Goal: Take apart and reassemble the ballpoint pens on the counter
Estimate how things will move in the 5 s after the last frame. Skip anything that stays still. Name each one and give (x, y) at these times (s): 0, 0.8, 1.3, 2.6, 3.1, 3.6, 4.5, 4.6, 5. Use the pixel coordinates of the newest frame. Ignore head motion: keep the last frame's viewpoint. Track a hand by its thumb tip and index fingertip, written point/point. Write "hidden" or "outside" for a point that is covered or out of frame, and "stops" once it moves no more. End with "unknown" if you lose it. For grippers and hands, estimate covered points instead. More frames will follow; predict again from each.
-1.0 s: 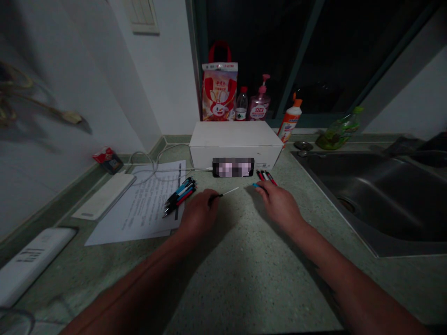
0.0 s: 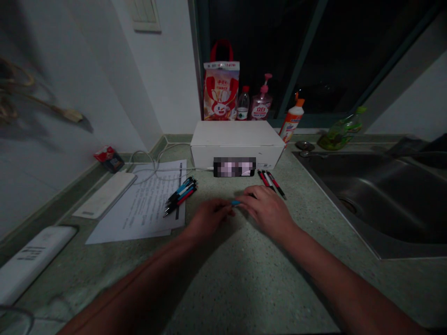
blue ballpoint pen: (236, 203) (240, 213) (239, 213) stops
black pen grip section: (225, 209) (223, 209) (222, 208) (223, 201) (219, 207) (230, 226) (231, 240) stops
white pen ink refill: (234, 207) (234, 206) (232, 207) (239, 202) (241, 200) (241, 199) (247, 215) (249, 223) (240, 224)
left hand: (230, 207)/(234, 213) (230, 223)/(235, 223) (219, 209)/(221, 209) (222, 206)/(225, 203) (217, 209)/(220, 208) (229, 230)/(226, 230) (223, 213)/(224, 215) (223, 216)/(224, 217) (223, 224)/(223, 225)
right hand: (242, 203)/(235, 201) (246, 213)/(244, 214) (237, 217)/(237, 213) (247, 202)/(243, 203) (250, 202)/(248, 202) (250, 201)/(249, 202) (258, 213)/(256, 214) (261, 219)/(258, 221) (251, 223)/(251, 223)

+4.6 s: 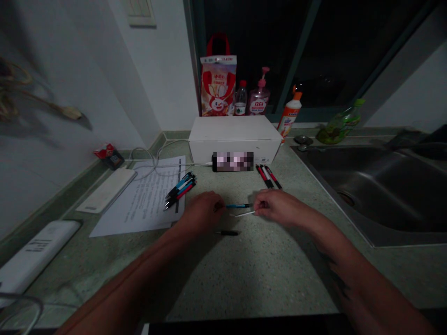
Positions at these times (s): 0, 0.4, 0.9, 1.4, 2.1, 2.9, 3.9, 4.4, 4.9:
black pen grip section: (229, 233) (229, 233) (229, 223) (231, 204) (237, 198) (234, 199) (236, 221) (234, 207) (237, 200)
white pen ink refill: (245, 214) (237, 215) (234, 214) stops
left hand: (221, 209)/(223, 210) (222, 216)/(221, 217) (231, 228)/(227, 230) (228, 206)/(231, 207) (226, 200)/(229, 201) (228, 199)/(229, 203) (213, 205)/(218, 206) (223, 200)/(224, 202) (225, 200)/(225, 202)
right hand: (259, 211)/(255, 213) (249, 216)/(249, 215) (236, 223)/(241, 222) (236, 201)/(241, 215) (233, 201)/(233, 200) (236, 200)/(232, 205) (236, 227)/(233, 221) (236, 211)/(235, 209) (238, 203)/(238, 202)

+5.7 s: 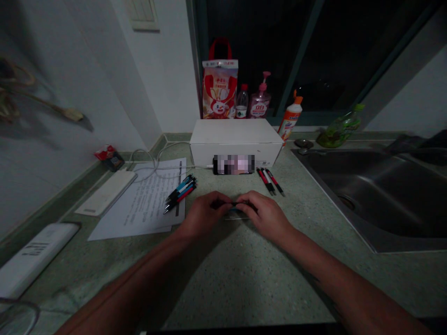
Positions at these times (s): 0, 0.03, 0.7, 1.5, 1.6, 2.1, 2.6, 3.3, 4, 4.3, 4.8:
black pen grip section: (236, 204) (236, 204) (239, 201) (235, 202) (239, 202) (236, 204) (245, 235) stops
left hand: (230, 206)/(230, 206) (230, 206)/(231, 206) (228, 204)/(229, 203) (228, 202)/(230, 203) (228, 202)/(229, 203) (229, 204)/(231, 204) (236, 232)/(239, 235) (219, 216)/(221, 221) (225, 216)/(226, 220) (226, 215)/(227, 220) (219, 211)/(221, 215)
right hand: (239, 204)/(236, 205) (239, 203)/(236, 206) (237, 207)/(235, 197) (239, 202)/(237, 206) (238, 204)/(236, 200) (238, 205)/(236, 208) (247, 216)/(243, 216) (247, 215)/(245, 218) (244, 217)/(242, 217) (243, 209)/(242, 208) (246, 210)/(245, 210)

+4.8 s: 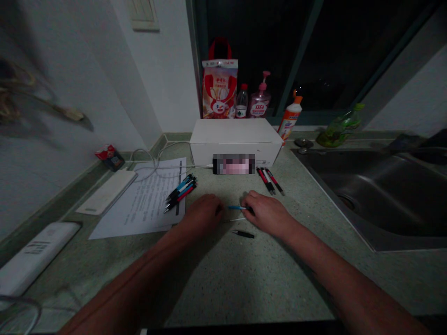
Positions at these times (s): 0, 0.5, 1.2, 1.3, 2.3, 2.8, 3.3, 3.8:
blue ballpoint pen: (237, 207) (238, 208) (238, 207) (238, 207) (237, 204) (236, 205) (237, 200) (248, 189)
left hand: (219, 210)/(221, 214) (215, 206)/(217, 203) (218, 203)/(224, 203) (218, 203)/(223, 205) (221, 204)/(224, 205) (219, 209)/(223, 209) (225, 202)/(225, 197) (225, 216)/(224, 220)
right hand: (246, 209)/(245, 209) (246, 210)/(245, 209) (247, 209)/(245, 209) (246, 209)/(245, 209) (244, 207)/(243, 207) (244, 208)/(238, 206) (242, 206)/(238, 202) (248, 196)/(246, 191)

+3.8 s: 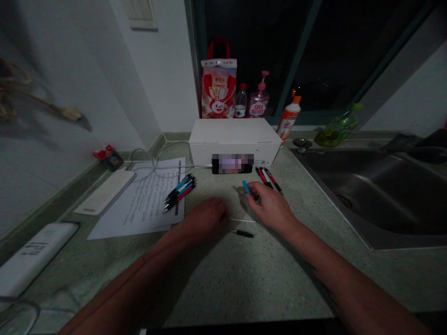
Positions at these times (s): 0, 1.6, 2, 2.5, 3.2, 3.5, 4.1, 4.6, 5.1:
blue ballpoint pen: (247, 189) (246, 192) (245, 191) (240, 194) (240, 198) (239, 199) (240, 202) (237, 200) (238, 198)
black pen grip section: (244, 234) hidden (222, 188) (225, 193) (231, 198) stops
white pen ink refill: (241, 221) (235, 187) (236, 188) (234, 193) hidden hidden hidden hidden hidden
right hand: (248, 196)/(245, 191) (250, 197)/(239, 189) (253, 195)/(239, 189) (250, 198)/(236, 193) (241, 201)/(235, 199) (243, 201)/(235, 201) (239, 206)/(237, 203) (240, 203)/(236, 203) (241, 200)/(237, 203)

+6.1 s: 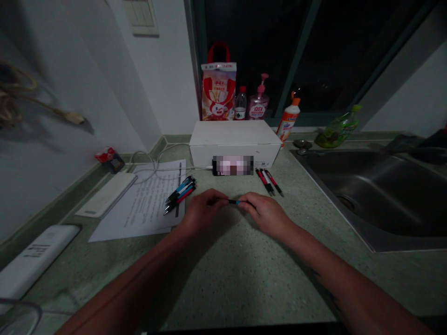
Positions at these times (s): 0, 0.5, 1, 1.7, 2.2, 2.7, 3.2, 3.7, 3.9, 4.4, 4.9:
blue ballpoint pen: (237, 202) (237, 202) (238, 194) (245, 201) (243, 190) (277, 174) (270, 178) stops
black pen grip section: (232, 201) (232, 201) (228, 196) (241, 216) (239, 208) hidden hidden hidden hidden hidden hidden
red ballpoint pen: (183, 197) (183, 197) (183, 197) (183, 197) (183, 197) (183, 197) (183, 197) (191, 194) (194, 192) (194, 190) (233, 206)
left hand: (225, 201)/(226, 201) (225, 201)/(226, 200) (222, 199)/(223, 198) (240, 226)/(238, 225) (237, 221)/(236, 221) (227, 209)/(230, 205) (222, 204)/(224, 201) (185, 192)/(186, 193) (186, 193)/(187, 195) (185, 191)/(187, 193) (227, 210)/(233, 206)
right hand: (240, 204)/(237, 206) (240, 204)/(237, 206) (247, 192)/(244, 188) (247, 188)/(247, 180) (238, 198)/(238, 184) (274, 180)/(274, 177) (274, 184)/(274, 182) (269, 185)/(268, 182) (264, 187)/(263, 184) (258, 190)/(254, 188) (236, 208)/(234, 211)

